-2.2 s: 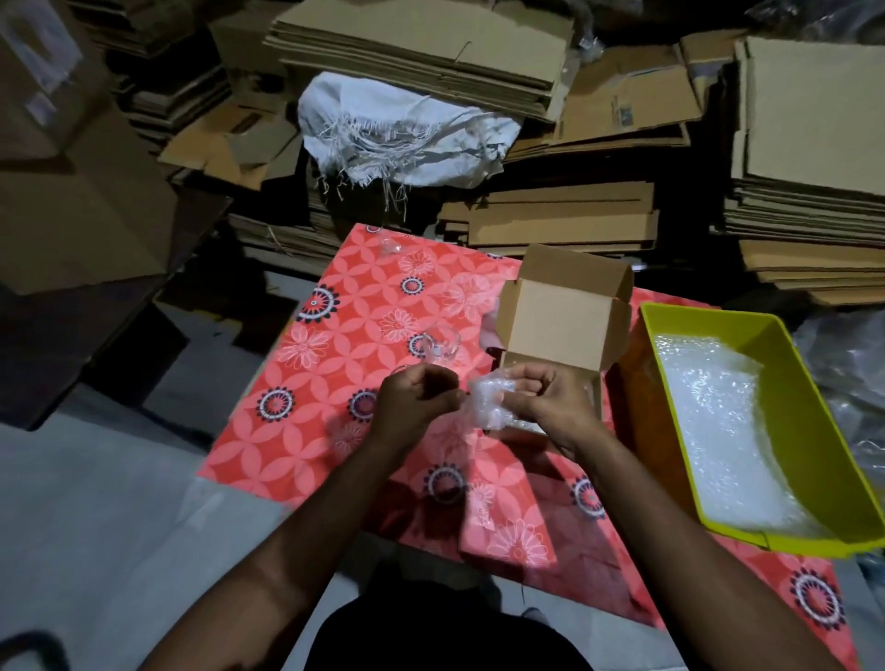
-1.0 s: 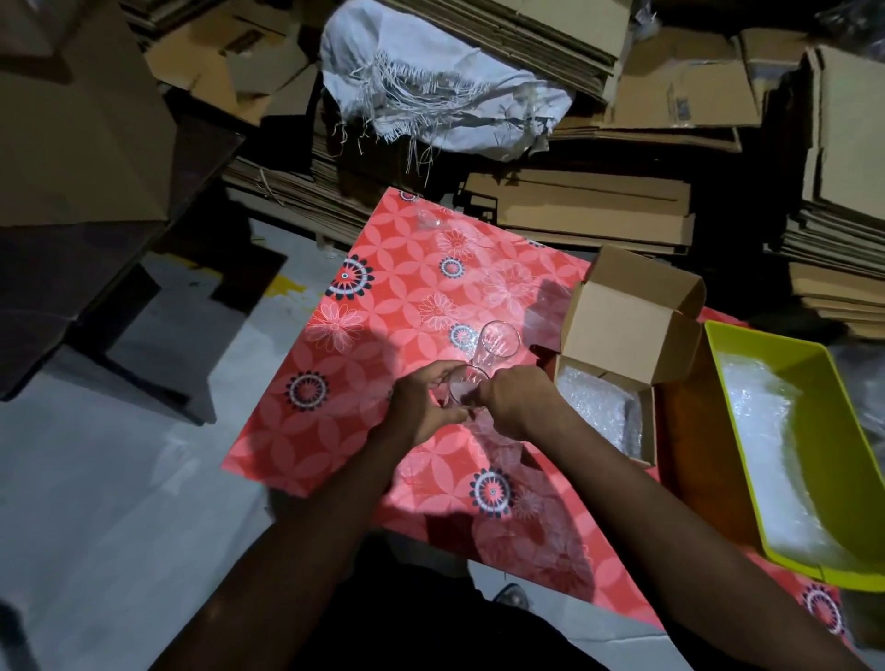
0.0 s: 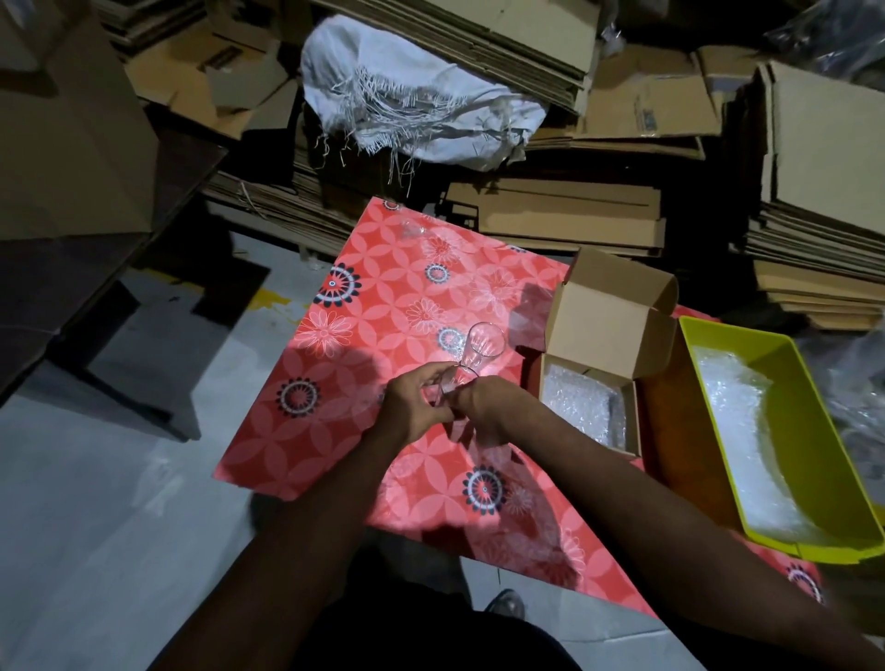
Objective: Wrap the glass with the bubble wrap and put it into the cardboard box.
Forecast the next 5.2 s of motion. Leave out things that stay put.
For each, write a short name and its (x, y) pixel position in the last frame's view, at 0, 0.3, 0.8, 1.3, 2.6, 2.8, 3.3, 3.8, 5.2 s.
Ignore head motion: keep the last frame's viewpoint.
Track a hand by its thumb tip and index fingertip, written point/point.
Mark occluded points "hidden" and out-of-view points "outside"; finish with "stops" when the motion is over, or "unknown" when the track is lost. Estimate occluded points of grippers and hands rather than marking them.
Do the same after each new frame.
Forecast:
clear bubble wrap piece: (449, 393) (450, 394) (463, 402) (478, 410) stops
clear bubble wrap piece: hidden hidden hidden (728, 437) (680, 388) (678, 376) (710, 388) (728, 376) (703, 369)
left hand: (459, 421)/(451, 370) (458, 420)/(452, 372) (523, 393)/(517, 346) (658, 435)/(654, 405) (664, 343)/(674, 342) (650, 336)/(647, 330) (630, 343)/(674, 322) (700, 342)/(689, 355) (662, 367)/(653, 343)
right hand: (479, 437)/(460, 423) (472, 434)/(452, 423) (625, 394)/(612, 366) (713, 463)/(732, 457) (719, 387)/(699, 365) (736, 372)/(700, 365) (747, 373)/(764, 351) (766, 353)/(786, 336) (739, 381)/(753, 353)

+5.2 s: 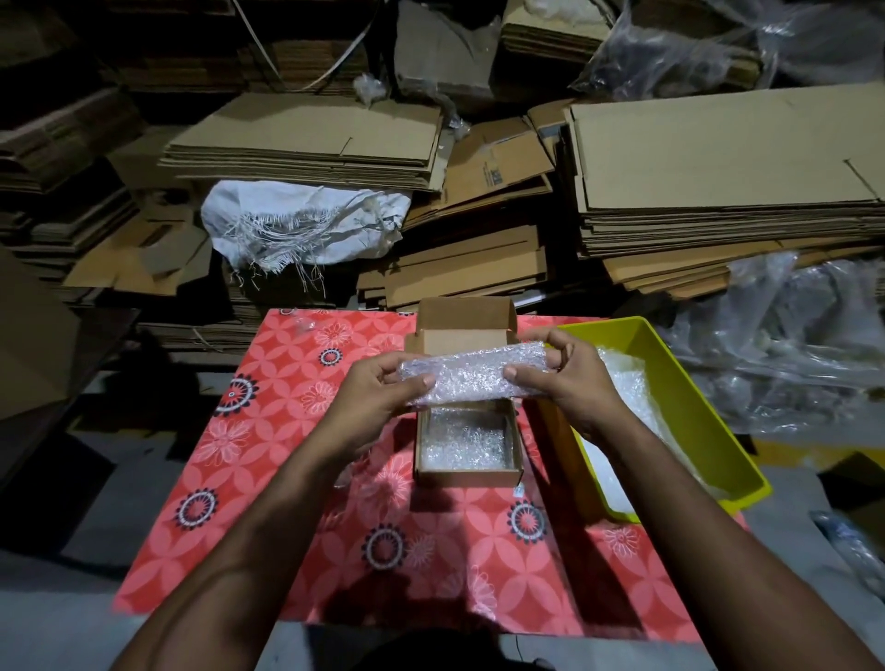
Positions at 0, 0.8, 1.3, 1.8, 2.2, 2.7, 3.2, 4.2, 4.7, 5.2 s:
clear bubble wrap piece: (473, 374) (474, 380) (473, 365) (476, 391) (449, 407) (367, 421) (317, 456) (322, 454) (317, 456) (333, 461)
left hand: (431, 383)/(431, 364) (424, 393)/(425, 380) (464, 378)/(465, 366) (459, 386)/(466, 384) (438, 407)/(435, 385) (326, 462)/(298, 428) (339, 485)/(328, 441) (339, 483)/(328, 439) (335, 483)/(329, 435) (397, 441)/(402, 420)
right hand: (502, 374)/(514, 346) (512, 378)/(533, 371) (495, 358)/(510, 327) (481, 378)/(484, 369) (470, 386)/(451, 378) (383, 431)/(381, 417) (338, 445)/(337, 447) (357, 468)/(337, 461) (364, 452)/(332, 446) (488, 426)/(479, 416)

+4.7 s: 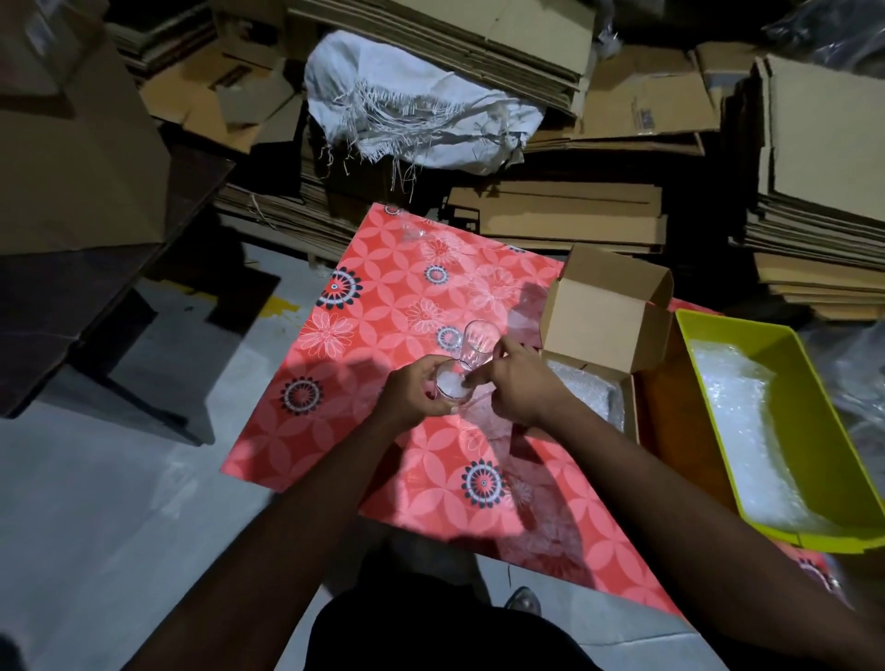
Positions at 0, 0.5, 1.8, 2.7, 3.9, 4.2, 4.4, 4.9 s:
clear bubble wrap piece: (451, 383) (469, 394) stops
clear bubble wrap piece: hidden hidden (745, 359) (636, 369) (690, 347) stops
left hand: (460, 414)/(452, 363) (537, 391)/(540, 370) (719, 364)/(731, 367) (595, 338)/(578, 293) (640, 320)/(628, 324) (641, 315)/(640, 307) (637, 311)/(644, 299) (614, 320)/(654, 307)
right hand: (500, 392)/(463, 376) (627, 400)/(614, 386) (783, 379)/(782, 372) (702, 350)/(685, 342) (743, 343)/(776, 299) (735, 361)/(713, 353) (742, 360)/(729, 345) (742, 365)/(762, 357)

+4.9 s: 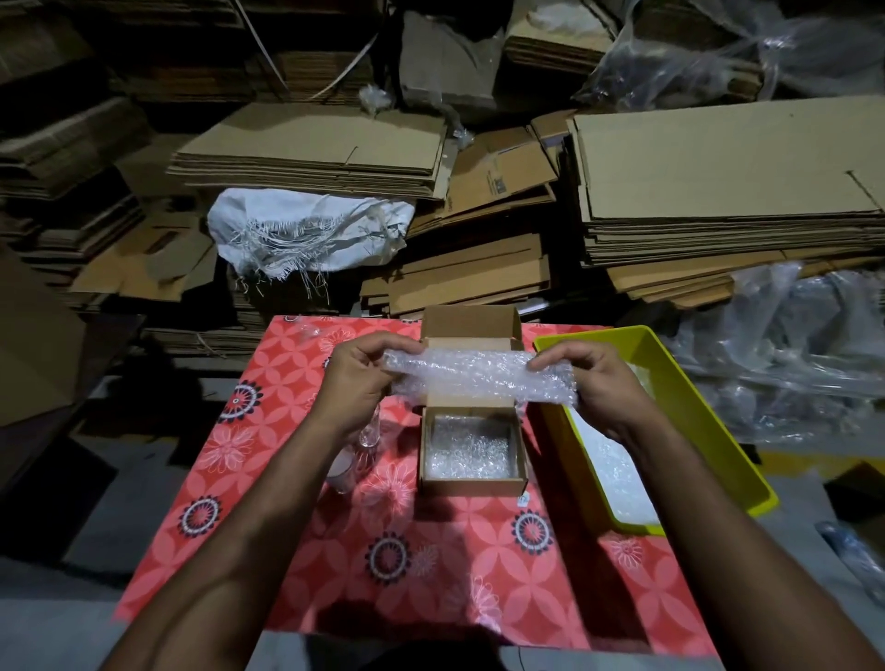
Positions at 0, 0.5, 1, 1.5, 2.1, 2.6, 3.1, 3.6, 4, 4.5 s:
clear bubble wrap piece: (477, 376) (481, 368) (479, 370) (484, 368) (487, 381) (489, 385) (467, 408) (420, 412) (337, 426) (271, 433)
left hand: (409, 369)/(420, 351) (427, 378)/(426, 344) (416, 381)/(420, 370) (424, 385)/(419, 367) (471, 389)/(474, 384) (475, 392)/(475, 377) (459, 389)/(461, 375) (433, 416)/(423, 400) (374, 433)/(375, 429) (338, 462)/(334, 443)
right hand: (540, 377)/(531, 367) (524, 377)/(530, 340) (537, 376)/(530, 366) (527, 377)/(543, 359) (505, 359)/(510, 335) (486, 389)/(485, 372) (487, 379)/(472, 373) (440, 392)/(443, 382) (395, 425)/(381, 410) (351, 452)/(353, 443)

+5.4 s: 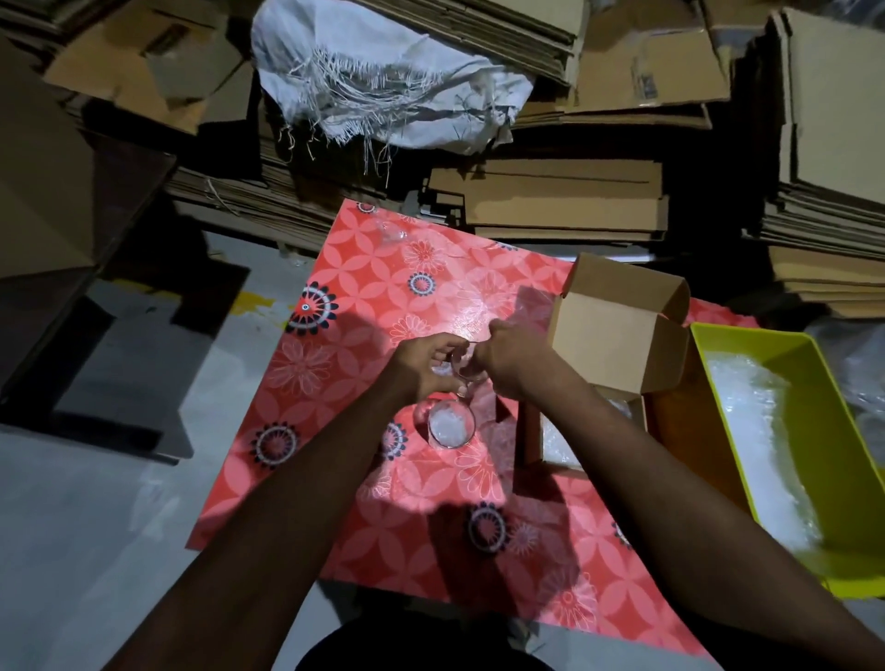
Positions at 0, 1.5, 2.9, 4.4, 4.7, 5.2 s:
clear bubble wrap piece: (449, 365) hidden (652, 497) stops
clear bubble wrap piece: hidden (758, 427) (781, 418) (782, 433) (783, 406) (784, 375)
left hand: (461, 394)/(464, 349) (574, 401)/(580, 364) (755, 392)/(772, 385) (740, 334)/(783, 305) (781, 373)/(734, 366) (790, 359)/(746, 346)
right hand: (488, 372)/(473, 362) (769, 431)/(768, 424) (802, 428)/(794, 390) (875, 382)/(841, 387) (831, 383)/(875, 329) (795, 386)/(793, 360)

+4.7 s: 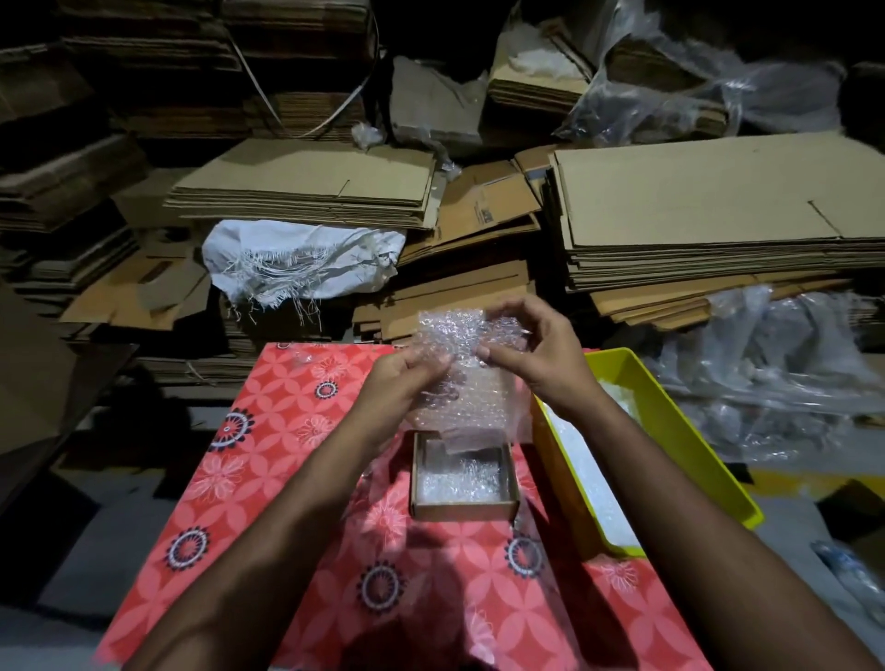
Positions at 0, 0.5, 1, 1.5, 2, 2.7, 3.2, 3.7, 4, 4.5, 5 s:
clear bubble wrap piece: (470, 379) (475, 361) (470, 371) (466, 374) (469, 390) (471, 392) (462, 389) (438, 398) (416, 410) (378, 415) (352, 433)
left hand: (448, 356)/(450, 365) (455, 346)/(453, 350) (448, 349)/(448, 346) (440, 364)/(440, 348) (424, 362)/(447, 347) (430, 388)/(444, 369) (445, 396)/(431, 359) (399, 405)/(410, 391) (381, 415)/(383, 415) (364, 440)/(357, 437) (341, 451)/(346, 439)
right hand: (479, 354)/(489, 314) (481, 365)/(484, 351) (479, 372)/(483, 348) (485, 364)/(482, 364) (503, 343)/(490, 366) (499, 391)/(484, 368) (475, 390)/(495, 362) (475, 405)/(462, 392) (426, 410)/(435, 394) (376, 413)/(383, 406) (379, 441)/(356, 422)

